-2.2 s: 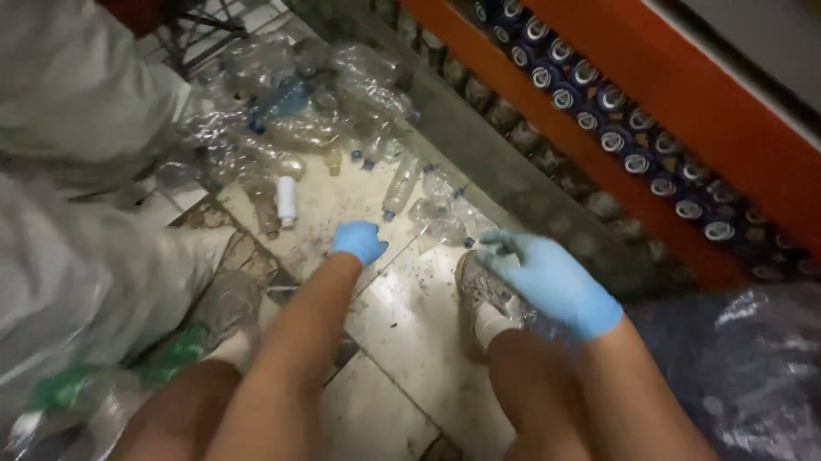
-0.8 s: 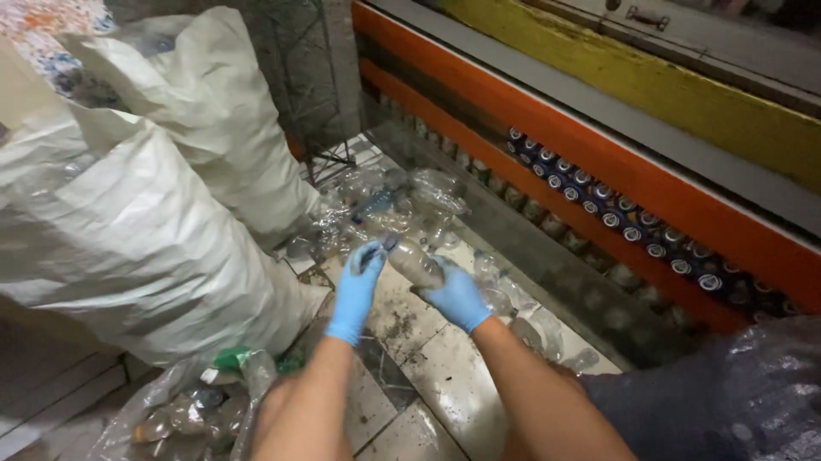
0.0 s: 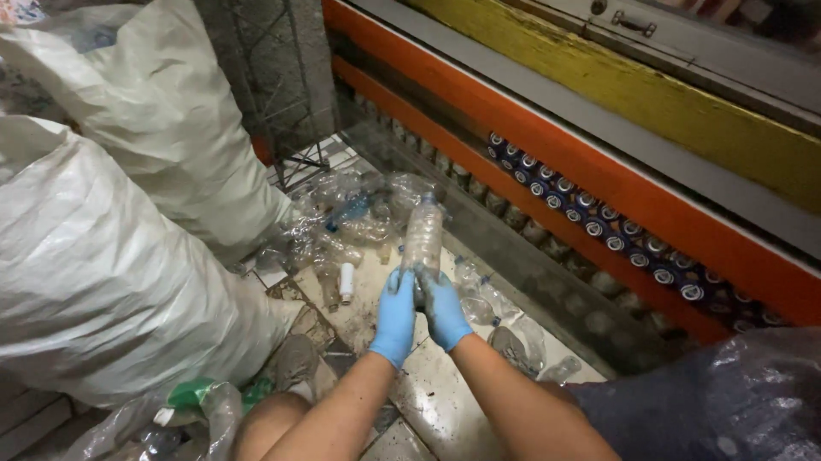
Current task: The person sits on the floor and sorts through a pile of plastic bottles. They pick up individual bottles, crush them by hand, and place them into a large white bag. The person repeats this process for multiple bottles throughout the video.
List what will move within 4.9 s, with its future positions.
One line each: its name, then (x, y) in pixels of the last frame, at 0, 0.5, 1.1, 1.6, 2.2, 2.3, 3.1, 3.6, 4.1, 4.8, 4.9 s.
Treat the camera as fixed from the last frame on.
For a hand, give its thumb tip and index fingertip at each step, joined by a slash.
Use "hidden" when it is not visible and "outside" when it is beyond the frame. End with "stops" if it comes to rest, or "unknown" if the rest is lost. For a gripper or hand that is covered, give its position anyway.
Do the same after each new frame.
clear plastic bottle with blue cap: (422, 239) (412, 258) (411, 247) (410, 255) (388, 260) (386, 263) (414, 264) (420, 279) (410, 285) (423, 283) (424, 285)
left hand: (414, 276)/(414, 278) (422, 280)/(421, 283) (423, 276)/(421, 280) (412, 266)/(412, 267) (408, 252)/(398, 247) (399, 256)/(388, 245) (416, 253)/(412, 250) (426, 259)/(422, 258) (415, 251)/(411, 248) (425, 260)/(422, 252) (426, 262)/(423, 254)
right hand: (414, 266)/(414, 268) (411, 282)/(413, 282) (416, 278)/(420, 274) (419, 271)/(412, 272) (407, 280)/(402, 285) (406, 281)/(402, 287) (432, 262)/(424, 258) (432, 267)/(426, 257) (418, 271)/(412, 266) (429, 256)/(425, 257) (432, 254)/(426, 256)

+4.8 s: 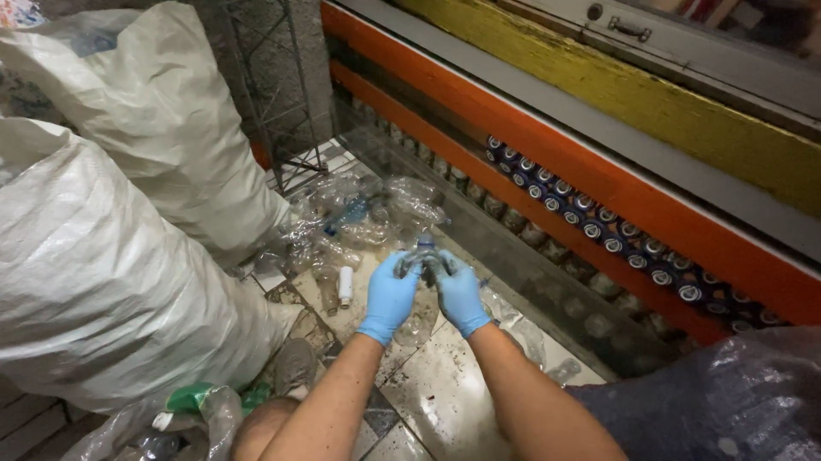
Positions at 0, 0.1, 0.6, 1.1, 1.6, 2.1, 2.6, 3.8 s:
clear plastic bottle with blue cap: (421, 284) (421, 287) (413, 269) (422, 259) (415, 251) (416, 249) (418, 236) (426, 234)
left hand: (422, 263)/(419, 255) (423, 265)/(420, 257) (408, 258)/(405, 253) (418, 269)/(417, 262) (408, 262)/(407, 261) (408, 264)/(406, 257) (416, 272)/(413, 268) (416, 268)/(417, 282)
right hand: (426, 259)/(422, 260) (429, 257)/(423, 259) (420, 263)/(417, 265) (437, 257)/(434, 252) (427, 263)/(422, 264) (414, 270)/(415, 269) (429, 264)/(423, 264) (417, 264)/(424, 263)

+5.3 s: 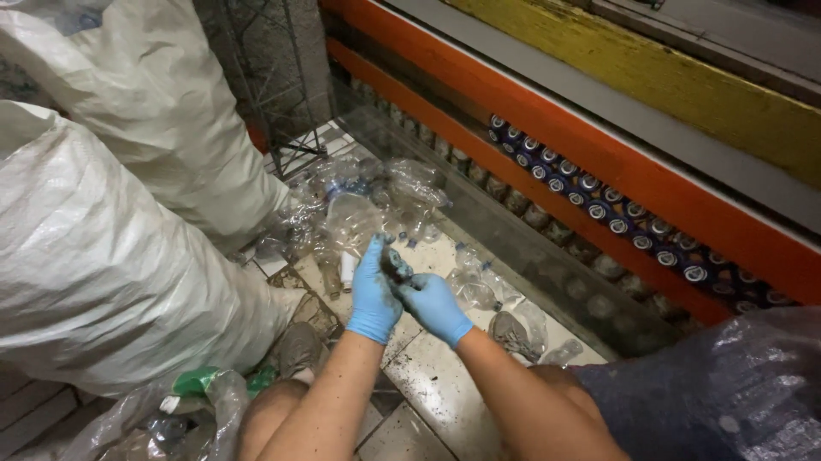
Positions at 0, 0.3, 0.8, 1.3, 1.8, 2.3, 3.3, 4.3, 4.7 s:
clear plastic bottle with blue cap: (363, 233) (373, 232) (398, 236) (377, 272) (374, 273) (366, 280) (378, 271) (387, 271) (415, 266)
left hand: (382, 225)/(389, 248) (385, 226)/(381, 255) (411, 249)/(417, 253) (375, 218)/(367, 232) (354, 222)/(361, 238) (320, 200)/(345, 236) (354, 230)/(381, 260) (398, 236)/(390, 233) (432, 267)/(430, 254)
right hand: (400, 292)/(399, 300) (412, 268)/(397, 280) (391, 292)/(392, 298) (380, 309)/(383, 314) (374, 313)/(385, 312) (370, 319)/(385, 321) (392, 312)/(400, 312) (398, 277)/(394, 294) (407, 273)/(409, 268)

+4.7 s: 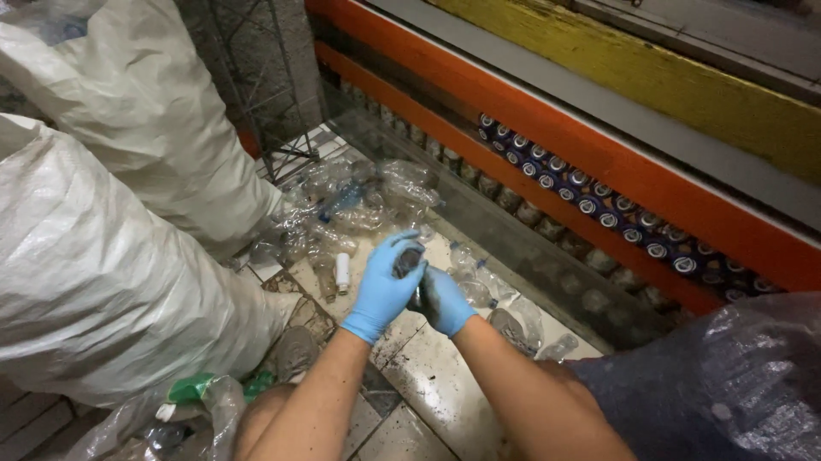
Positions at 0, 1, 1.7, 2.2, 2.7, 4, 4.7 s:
clear plastic bottle with blue cap: (409, 262) (436, 261) (410, 271) (411, 267) (406, 265) (423, 258) (408, 250)
left hand: (426, 263)/(423, 250) (442, 277)/(432, 249) (406, 240)/(415, 247) (416, 242)/(424, 245) (398, 241)/(410, 241) (423, 252)/(421, 250) (423, 242)/(416, 233)
right hand: (402, 270)/(403, 265) (443, 273)/(434, 243) (409, 260)/(403, 269) (416, 265)/(412, 272) (405, 263)/(411, 254) (434, 258)/(417, 263) (426, 258)/(416, 250)

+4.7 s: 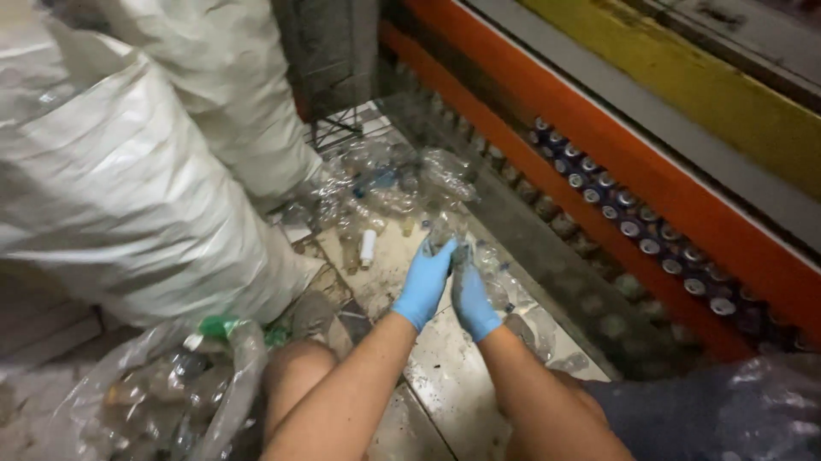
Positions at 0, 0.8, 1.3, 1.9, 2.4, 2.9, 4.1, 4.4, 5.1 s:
clear plastic bottle with blue cap: (444, 238) (214, 385) hidden hidden hidden hidden hidden hidden hidden
clear plastic bottle with blue cap: (488, 255) (488, 255) (488, 255) (488, 255) (484, 243) (475, 242) (412, 261) (422, 256) (433, 235)
left hand: (461, 233)/(454, 223) (222, 390)/(216, 368) (260, 281)/(252, 279) (453, 385)/(441, 371) (426, 325)/(428, 322) (420, 330)/(403, 323) (403, 223)/(388, 226) (427, 213)/(408, 223) (418, 184)/(404, 223)
right hand: (462, 248)/(452, 240) (456, 254)/(441, 255) (526, 230)/(510, 239) (491, 338)/(496, 352) (483, 277)/(485, 283) (476, 263)/(480, 259) (409, 286)/(405, 273) (411, 293)/(407, 278) (428, 289)/(418, 281)

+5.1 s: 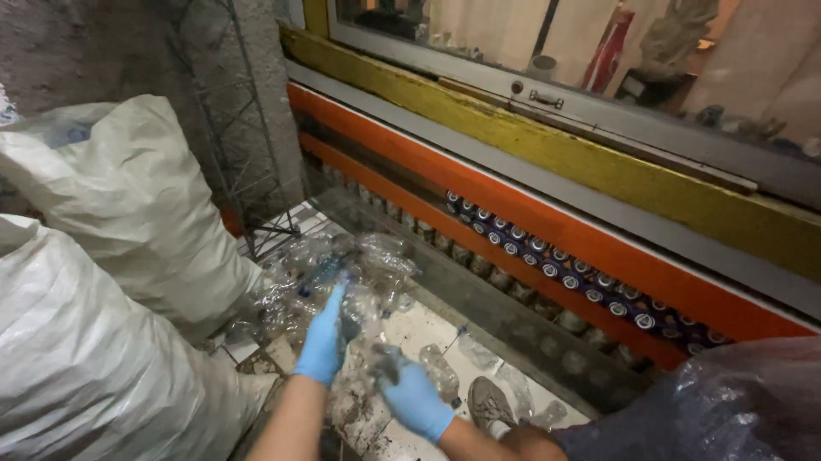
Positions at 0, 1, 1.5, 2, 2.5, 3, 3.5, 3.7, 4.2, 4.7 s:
clear plastic bottle with blue cap: (363, 327) (343, 355) (360, 354) (361, 352) (380, 360) (397, 367) (393, 353) (378, 338) (379, 308) (381, 307)
left hand: (345, 280)/(340, 320) (319, 324)/(328, 304) (348, 314)/(352, 309) (353, 319)/(351, 309) (378, 324)/(379, 319) (388, 341)/(388, 352) (388, 347)/(390, 346) (370, 329)/(378, 329) (371, 331)/(380, 342) (379, 343)/(379, 358)
right hand: (380, 377)/(369, 371) (363, 366)/(362, 383) (359, 375)/(361, 373) (366, 369)/(368, 358) (391, 348)/(386, 362) (407, 332)/(409, 350) (401, 335)/(406, 359) (388, 354)/(383, 345) (391, 346)/(385, 343) (394, 360)/(380, 358)

